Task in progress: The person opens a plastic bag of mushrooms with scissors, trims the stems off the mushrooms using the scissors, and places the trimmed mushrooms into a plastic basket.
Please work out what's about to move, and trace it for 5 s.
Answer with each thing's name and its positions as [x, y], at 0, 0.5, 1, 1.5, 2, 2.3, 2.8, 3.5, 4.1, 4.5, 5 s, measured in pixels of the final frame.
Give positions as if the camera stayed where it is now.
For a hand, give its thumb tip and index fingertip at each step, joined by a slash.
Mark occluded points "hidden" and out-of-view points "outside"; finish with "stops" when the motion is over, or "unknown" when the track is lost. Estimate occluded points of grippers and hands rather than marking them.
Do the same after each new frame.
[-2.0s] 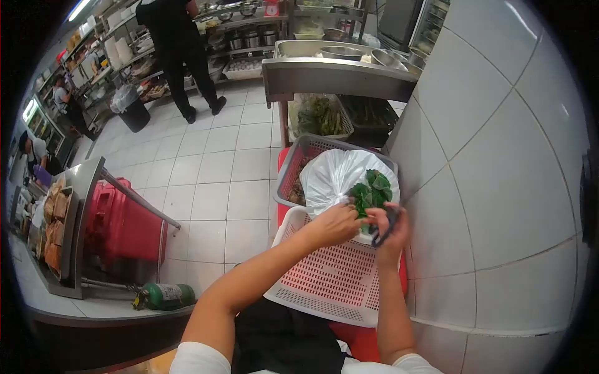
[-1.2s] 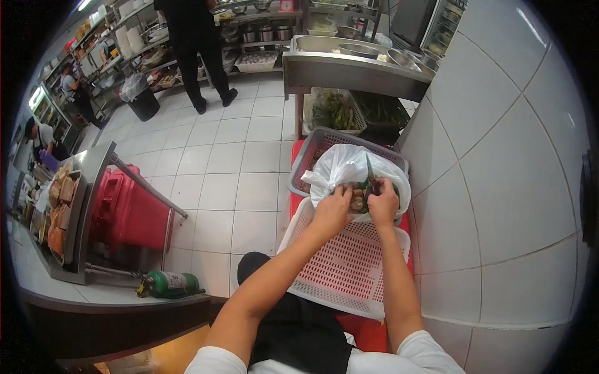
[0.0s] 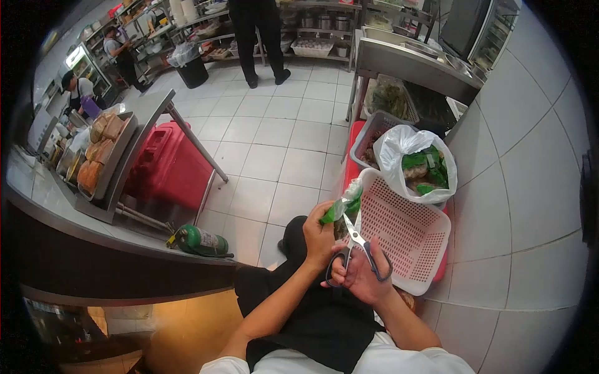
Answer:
black-handled scissors: [357, 245] [353, 248] [375, 246] [387, 209] [396, 197] [371, 245] [390, 211] [380, 242] [363, 237] [365, 230] [377, 234]
green and clear mushroom packet: [343, 209] [338, 216] [337, 218] [346, 228] [360, 220] [352, 211] [365, 227] [360, 208] [362, 207] [364, 213] [362, 220]
left hand: [332, 211]/[334, 205] [328, 218]/[330, 210] [320, 203]/[325, 197] [331, 216]/[335, 209] [356, 216]/[352, 212] [350, 202]/[338, 183] [365, 209]/[364, 173] [347, 196]/[347, 193] [344, 207]/[344, 202] [348, 216]/[347, 208] [339, 216]/[342, 211]
right hand: [378, 236]/[334, 249] [374, 234]/[326, 250] [358, 251]/[358, 241] [362, 214]/[376, 205] [378, 198]/[389, 186] [358, 240]/[372, 222] [375, 215]/[383, 206] [396, 230]/[360, 228] [382, 224]/[339, 241] [383, 213]/[348, 229] [386, 224]/[360, 232]

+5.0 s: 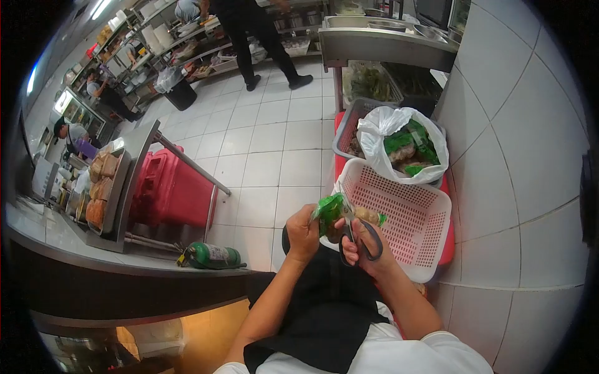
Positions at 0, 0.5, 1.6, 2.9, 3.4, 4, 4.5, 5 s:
black-handled scissors: [355, 227] [366, 216] [366, 220] [379, 233] [390, 229] [372, 218] [372, 215] [410, 204]
green and clear mushroom packet: [343, 214] [346, 215] [358, 204] [355, 217] [357, 223] [356, 233] [357, 230] [347, 227]
left hand: [318, 214]/[320, 208] [333, 217]/[337, 209] [346, 195]/[348, 195] [342, 184]/[349, 186] [342, 205]/[344, 203] [344, 220]/[348, 214] [347, 205]/[352, 211] [341, 201]/[341, 203]
right hand: [361, 216]/[337, 228] [376, 208]/[353, 217] [367, 222]/[363, 205] [372, 233]/[378, 219] [379, 231]/[386, 218] [372, 226]/[374, 211] [366, 224]/[373, 208] [400, 210]/[413, 194]

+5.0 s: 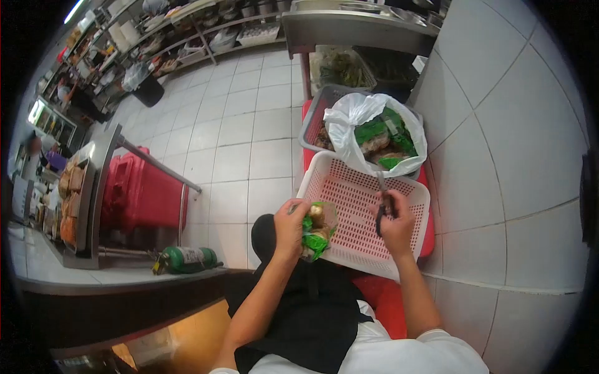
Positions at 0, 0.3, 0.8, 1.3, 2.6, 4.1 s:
black-handled scissors: [385, 201] [406, 133] [444, 81] [490, 22] [438, 313] [447, 331]
white plastic bag: [375, 134] [375, 132] [379, 120] [409, 97] [387, 325] [391, 322]
green and clear mushroom packet: [316, 230] [275, 223] [203, 265] [164, 264] outside [389, 353]
left hand: [307, 202]/[308, 204] [261, 197]/[263, 199] [191, 257]/[192, 262] [172, 259]/[173, 263] [335, 366]/[334, 364] [381, 334]/[389, 324]
right hand: [374, 208]/[388, 191] [400, 138]/[417, 124] [435, 86]/[436, 83] [477, 27]/[475, 23] [428, 321]/[436, 316] [438, 325]/[449, 312]

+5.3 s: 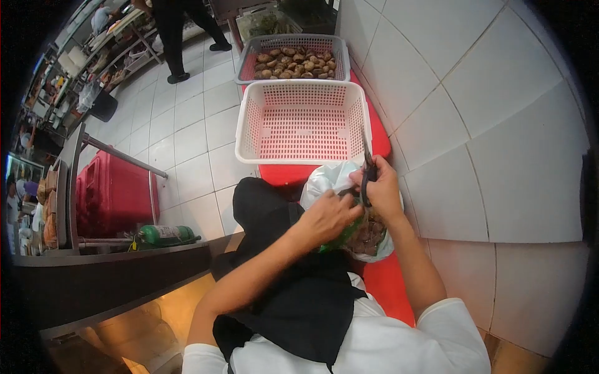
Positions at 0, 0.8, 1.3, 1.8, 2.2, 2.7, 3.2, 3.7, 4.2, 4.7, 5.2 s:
black-handled scissors: [367, 170] [352, 204] [353, 202] [352, 199] [379, 202] [378, 233] [408, 187] [397, 208] [382, 230] [368, 232] [363, 234]
green and clear mushroom packet: [343, 234] [340, 222] stops
brown mushroom: hidden hidden hidden hidden hidden [337, 203] [324, 198] [335, 200] [347, 203] [349, 208] [344, 210]
left hand: [345, 218]/[355, 207] [307, 237]/[303, 226] [277, 249]/[282, 241] [319, 212]/[318, 202] [348, 223]/[343, 207] [332, 202]/[342, 197] [326, 200]/[324, 180] [341, 208]/[341, 178] [349, 216]/[349, 190] [351, 222]/[350, 197] [346, 222]/[345, 200]
right hand: [350, 176]/[362, 169] [361, 216]/[356, 202] [361, 213]/[358, 198] [343, 211]/[355, 196] [364, 206]/[369, 194] [369, 245]/[371, 224] [399, 191]/[402, 184] [387, 209]/[391, 202] [383, 243]/[388, 222] [373, 246]/[376, 224] [366, 247]/[369, 226]

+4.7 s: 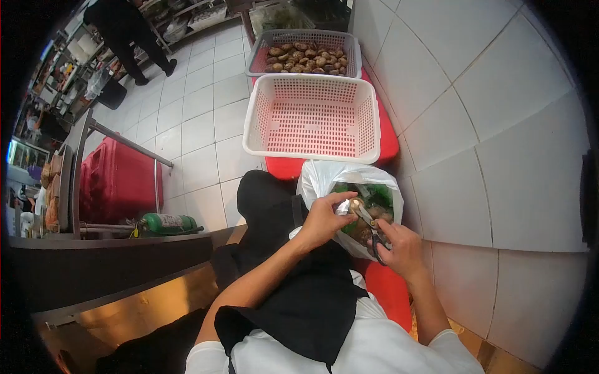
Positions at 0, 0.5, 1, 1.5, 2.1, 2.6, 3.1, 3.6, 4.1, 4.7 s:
black-handled scissors: [373, 230] [367, 233] [366, 233] [381, 233] [388, 232] [383, 229] [374, 226] [367, 226] [367, 232] [371, 230]
brown mushroom: [355, 205] [349, 207] [348, 210] [344, 203] [278, 126] stops
brown mushroom: hidden hidden hidden hidden hidden hidden [348, 195] [349, 198] [348, 207] [343, 204]
left hand: [355, 219]/[357, 194] [351, 219]/[350, 196] [352, 225]/[352, 203] [350, 210]/[344, 190] [348, 216]/[348, 213] [358, 231]/[359, 216] [351, 193]/[348, 194] [348, 191]/[351, 191] [346, 201]/[347, 197] [340, 195]/[342, 194]

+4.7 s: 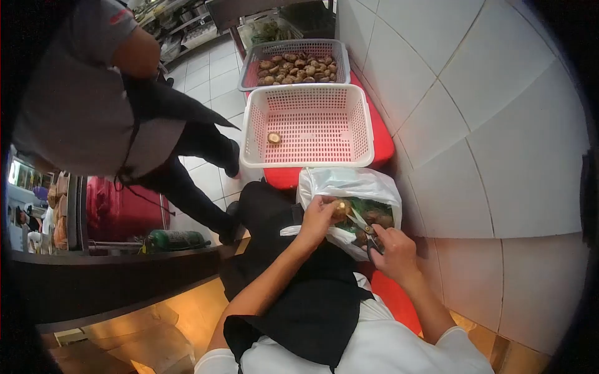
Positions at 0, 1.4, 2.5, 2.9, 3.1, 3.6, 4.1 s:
black-handled scissors: [369, 232] [368, 232] [357, 233] [376, 244] [382, 242] [373, 240] [370, 240]
left hand: [337, 200]/[338, 199] [342, 208]/[348, 201] [344, 204]/[341, 200] [347, 207]/[341, 199] [351, 209]/[344, 199] [351, 219]/[349, 198] [347, 221]/[350, 199]
right hand: [371, 249]/[377, 227] [367, 247]/[373, 225] [364, 252]/[366, 230] [373, 254]/[377, 235] [378, 250]/[372, 243] [380, 235]/[364, 247] [375, 237]/[364, 246]

